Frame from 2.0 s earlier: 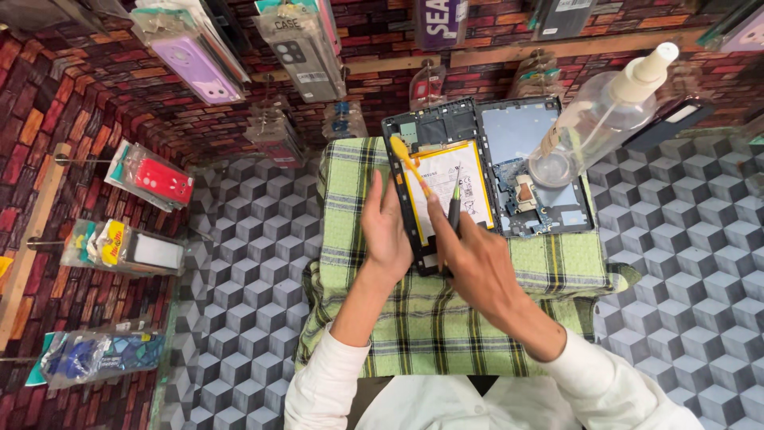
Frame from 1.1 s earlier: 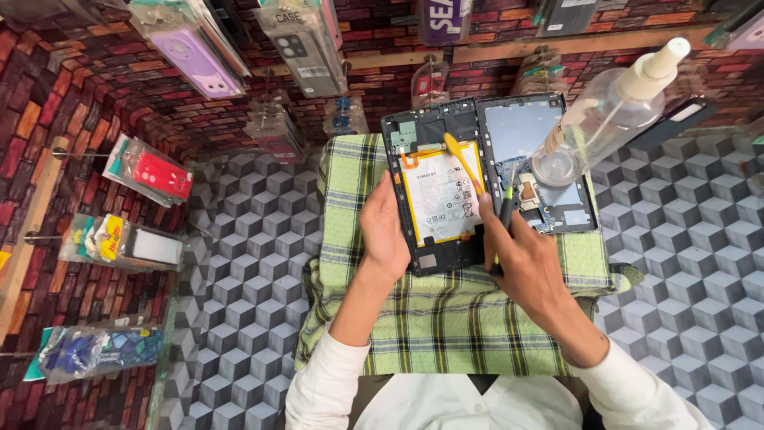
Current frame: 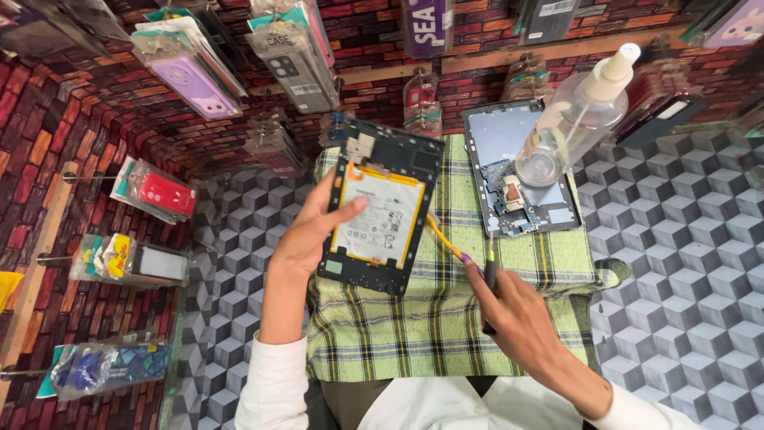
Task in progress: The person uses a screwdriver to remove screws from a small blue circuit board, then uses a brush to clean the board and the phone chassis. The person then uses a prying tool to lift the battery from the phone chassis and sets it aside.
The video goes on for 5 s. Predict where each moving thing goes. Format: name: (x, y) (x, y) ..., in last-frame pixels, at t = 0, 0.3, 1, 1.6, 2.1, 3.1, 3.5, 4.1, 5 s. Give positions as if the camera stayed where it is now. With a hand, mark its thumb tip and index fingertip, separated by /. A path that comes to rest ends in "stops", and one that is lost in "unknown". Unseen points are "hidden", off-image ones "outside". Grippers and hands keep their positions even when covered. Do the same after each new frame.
black tablet chassis with battery: (381, 209) (390, 216) (377, 223) (394, 220) stops
yellow and purple toothbrush: (467, 259) (470, 232) (483, 241) (481, 236) (479, 244) (472, 240) stops
black and green screwdriver: (489, 272) (480, 248) (498, 257) (482, 259) (489, 285) (471, 295) (484, 296) (482, 292) (457, 234)
left hand: (363, 204)/(363, 165) (379, 200)/(384, 172) (383, 200)/(389, 177) (411, 193)/(413, 171) (450, 206)/(462, 185) (445, 187)/(454, 181) (446, 201)/(461, 181) (452, 166)/(446, 152) (404, 162)/(397, 156)
right hand: (491, 305)/(471, 259) (495, 278)/(475, 238) (496, 293)/(487, 258) (494, 287)/(483, 243) (496, 282)/(488, 254) (502, 283)/(499, 267) (502, 286)/(499, 269) (500, 285)/(499, 268) (476, 237)/(507, 258)

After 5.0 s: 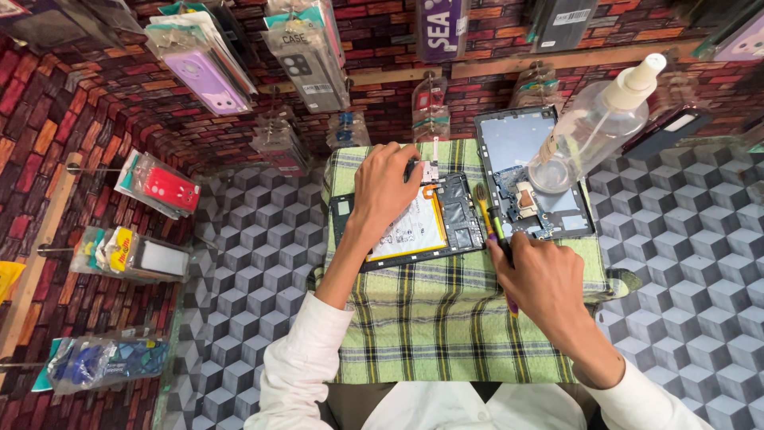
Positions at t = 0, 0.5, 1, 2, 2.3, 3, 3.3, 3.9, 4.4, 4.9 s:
black tablet chassis with battery: (406, 223) (406, 223) (406, 223) (406, 223) (406, 223) (406, 223) (406, 223) (404, 223) (388, 228) (391, 231)
black and green screwdriver: (497, 233) (486, 220) stops
small blue circuit board: (523, 201) (523, 201) (522, 204) (494, 224) (471, 265) (461, 249) (465, 226) (472, 222) (463, 243) (440, 216)
left hand: (421, 165)/(414, 158) (433, 187)/(428, 177) (432, 207)/(429, 201) (423, 210)/(432, 195) (445, 242)/(458, 234) (452, 225)/(452, 212) (427, 205)/(419, 192) (433, 263)/(422, 178) (442, 271)/(428, 183) (432, 222)/(426, 218)
right hand: (490, 241)/(521, 263) (535, 225)/(558, 220) (529, 226)/(545, 205) (524, 241)/(532, 226) (499, 264)/(502, 245) (488, 263)/(482, 237) (492, 245)/(494, 227) (502, 235)/(509, 218) (495, 243)/(495, 227) (481, 224)/(488, 194)

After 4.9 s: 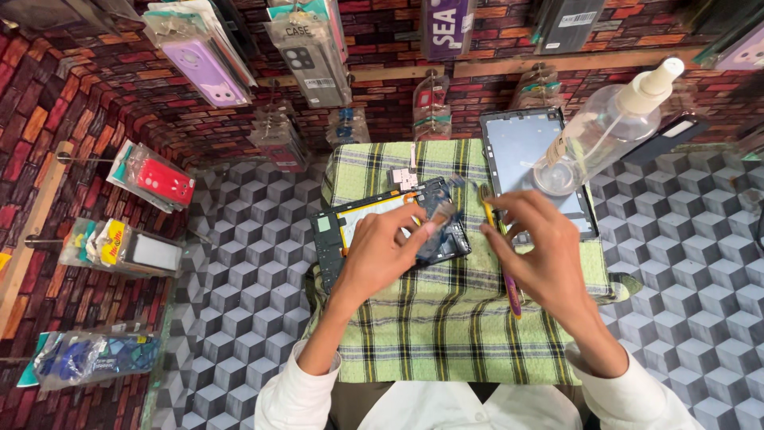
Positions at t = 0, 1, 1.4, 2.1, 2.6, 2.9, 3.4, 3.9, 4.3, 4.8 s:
left hand: (432, 226)/(425, 221) (418, 208)/(410, 204) (409, 207)/(402, 174) (410, 207)/(409, 187) (410, 210)/(407, 196) (406, 208)/(401, 201) (404, 206)/(399, 202) (421, 221)/(419, 211) stops
right hand: (482, 229)/(491, 199) (442, 252)/(457, 223) (442, 253)/(454, 227) (433, 256)/(444, 229) (432, 257)/(439, 229) (433, 257)/(441, 229) (429, 262)/(439, 230) (437, 255)/(439, 228) (438, 254)/(452, 221) (443, 252)/(457, 227)

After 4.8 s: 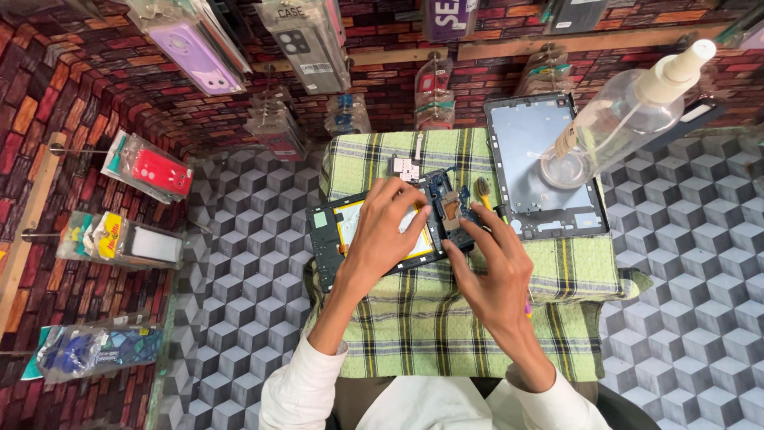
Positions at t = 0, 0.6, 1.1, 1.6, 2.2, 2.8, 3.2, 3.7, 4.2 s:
left hand: (427, 210)/(423, 201) (421, 205)/(418, 200) (420, 203)/(417, 199) (420, 205)/(418, 201) (423, 207)/(421, 202) (423, 206)/(421, 197) (428, 231)/(426, 202) (433, 264)/(425, 224) (434, 261)/(426, 223)
right hand: (449, 245)/(465, 220) (441, 246)/(459, 228) (441, 246)/(461, 233) (437, 247)/(457, 232) (438, 252)/(449, 234) (459, 254)/(444, 232) (452, 248)/(466, 216) (461, 245)/(462, 231) (445, 247)/(453, 235)

